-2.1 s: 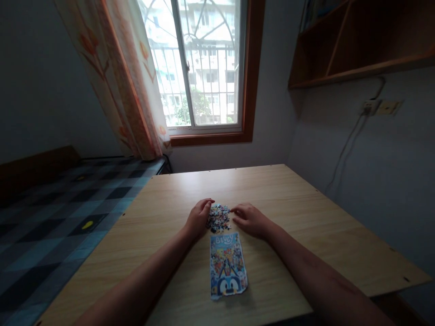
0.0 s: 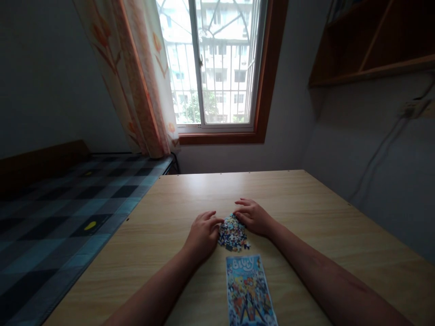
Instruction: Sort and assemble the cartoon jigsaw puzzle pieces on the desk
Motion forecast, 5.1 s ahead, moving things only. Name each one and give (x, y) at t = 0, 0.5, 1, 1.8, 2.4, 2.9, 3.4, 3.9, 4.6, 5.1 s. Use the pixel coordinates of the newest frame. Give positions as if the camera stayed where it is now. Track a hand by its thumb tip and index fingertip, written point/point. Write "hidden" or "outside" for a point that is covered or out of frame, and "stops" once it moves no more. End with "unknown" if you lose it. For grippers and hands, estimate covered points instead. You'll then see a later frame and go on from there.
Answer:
left hand: (216, 227)/(224, 222) (215, 227)/(223, 224) (217, 219)/(221, 213) (214, 208)/(214, 208) (209, 204)/(210, 211) (210, 204)/(211, 211) (212, 205)/(213, 210) (212, 207)/(212, 202) (210, 209)/(210, 204) (209, 209)/(207, 206)
right hand: (238, 214)/(233, 216) (238, 211)/(235, 215) (240, 206)/(235, 209) (245, 201)/(239, 209) (246, 199)/(239, 207) (246, 200)/(240, 211) (240, 209)/(238, 218) (242, 207)/(238, 216) (238, 220)/(232, 220) (233, 230)/(224, 230)

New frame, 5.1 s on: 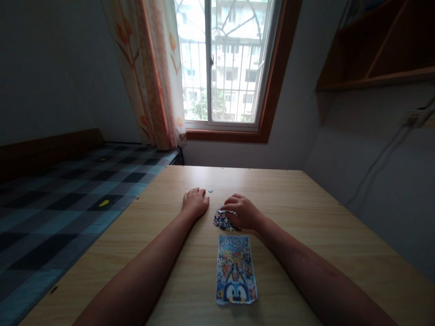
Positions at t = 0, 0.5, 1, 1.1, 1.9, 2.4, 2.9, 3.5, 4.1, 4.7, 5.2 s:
small jigsaw puzzle piece: (211, 191) (211, 191) (211, 191) (211, 191) hidden hidden (208, 192) hidden hidden (200, 181) (202, 180)
small jigsaw puzzle piece: hidden hidden hidden hidden (218, 190) (214, 193) (213, 191) (214, 191) (211, 186) (207, 181) (206, 180)
left hand: (208, 196)/(206, 194) (207, 198)/(207, 194) (209, 196)/(209, 190) (210, 196)/(211, 190) (210, 198)/(210, 192) (209, 198)/(209, 193) (209, 198)/(208, 193) (205, 191)/(200, 185) (201, 184)/(200, 179) (198, 183)/(201, 183) (200, 183)/(203, 183)
right hand: (227, 213)/(220, 213) (224, 211)/(218, 208) (221, 211)/(218, 210) (222, 211)/(219, 210) (220, 189)/(219, 191) (216, 193)/(216, 191) (214, 193)/(215, 191) (215, 191)/(215, 188) (213, 186)/(211, 187) (210, 183)/(206, 182) (209, 182)/(206, 180)

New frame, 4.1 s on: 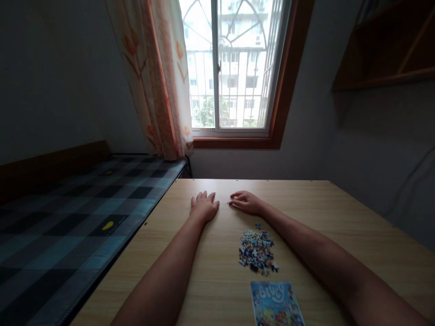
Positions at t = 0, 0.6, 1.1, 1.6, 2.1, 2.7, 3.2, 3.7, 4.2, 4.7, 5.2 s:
small jigsaw puzzle piece: (229, 204) (224, 197) stops
left hand: (218, 201)/(215, 194) (214, 199)/(217, 199) (217, 199)/(220, 199) (218, 200)/(219, 202) (217, 199)/(219, 201) (217, 199)/(219, 201) (216, 200)/(219, 201) (216, 199)/(219, 200) (209, 198)/(209, 192) (208, 197)/(207, 191) (213, 200)/(202, 190)
right hand: (232, 203)/(229, 204) (228, 200)/(223, 198) (227, 198)/(222, 195) (225, 198)/(221, 200) (225, 199)/(220, 199) (225, 199)/(220, 199) (225, 199)/(219, 199) (226, 198)/(221, 197) (242, 191)/(242, 187) (250, 195)/(252, 189) (265, 207)/(265, 199)

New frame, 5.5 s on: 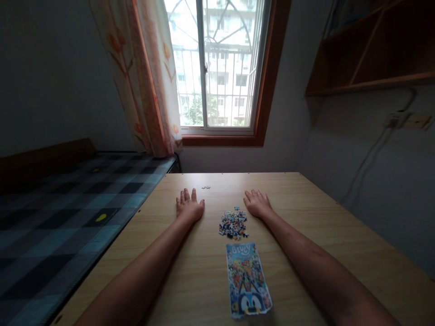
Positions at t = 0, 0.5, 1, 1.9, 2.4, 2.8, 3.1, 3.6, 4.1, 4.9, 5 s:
small jigsaw puzzle piece: hidden (223, 231) (207, 225) (198, 210) (208, 208) (212, 205) (213, 204) (216, 195) (215, 195) (212, 187) (212, 187)
left hand: (202, 199)/(193, 189) (222, 229)/(216, 205) (206, 223)/(206, 212) (194, 206)/(196, 205) (208, 211)/(210, 211) (207, 211)/(209, 208) (209, 212)/(212, 210) (217, 206)/(217, 201) stops
right hand: (245, 198)/(246, 191) (245, 199)/(246, 192) (246, 200)/(247, 193) (246, 200)/(246, 194) (246, 200)/(246, 194) (246, 200)/(246, 194) (246, 200)/(246, 194) (243, 200)/(242, 193) (221, 196)/(218, 194) (215, 188)/(213, 187) (215, 188)/(213, 188)

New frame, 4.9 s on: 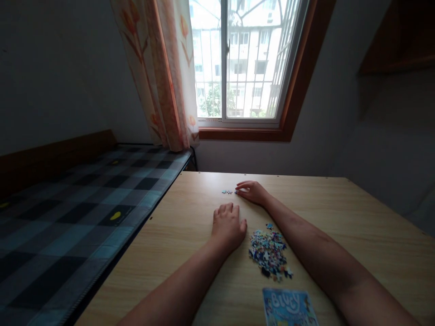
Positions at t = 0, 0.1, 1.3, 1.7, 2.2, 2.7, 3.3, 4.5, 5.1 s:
small jigsaw puzzle piece: hidden hidden hidden hidden hidden hidden (278, 237) (259, 205) (239, 191)
left hand: (245, 221)/(240, 210) (245, 221)/(239, 209) (245, 221)/(239, 207) (245, 220)/(239, 208) (251, 225)/(244, 210) stops
right hand: (238, 193)/(235, 191) (237, 193)/(235, 192) (241, 187)/(240, 186) (248, 183)/(247, 181) (262, 207)/(258, 204) (275, 237)/(269, 230) (276, 241)/(272, 234) (257, 201)/(258, 198) (238, 189)/(242, 179)

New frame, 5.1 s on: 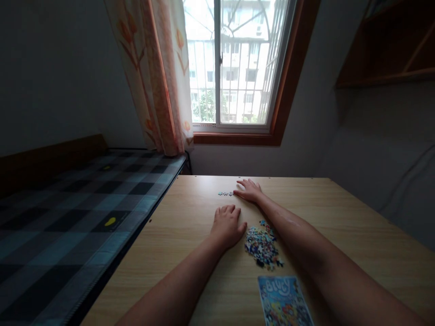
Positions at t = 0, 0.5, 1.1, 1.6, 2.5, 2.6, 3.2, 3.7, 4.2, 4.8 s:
small jigsaw puzzle piece: hidden hidden hidden hidden hidden (270, 223) (276, 226) (255, 210) (240, 212) (214, 200)
left hand: (246, 224)/(242, 212) (246, 224)/(242, 212) (245, 224)/(241, 213) (242, 221)/(246, 218) (244, 223)/(255, 223) (244, 222)/(254, 222) (242, 220)/(251, 217) (243, 220)/(250, 215) (239, 217)/(240, 214) (212, 202)/(213, 203)
right hand: (234, 191)/(237, 182) (236, 191)/(238, 181) (240, 183)/(241, 177) (257, 197)/(253, 189) (277, 221)/(271, 224) (274, 224)/(270, 222) (281, 221)/(277, 224) (263, 216)/(256, 211) (272, 203)/(262, 198) (272, 203)/(263, 202)

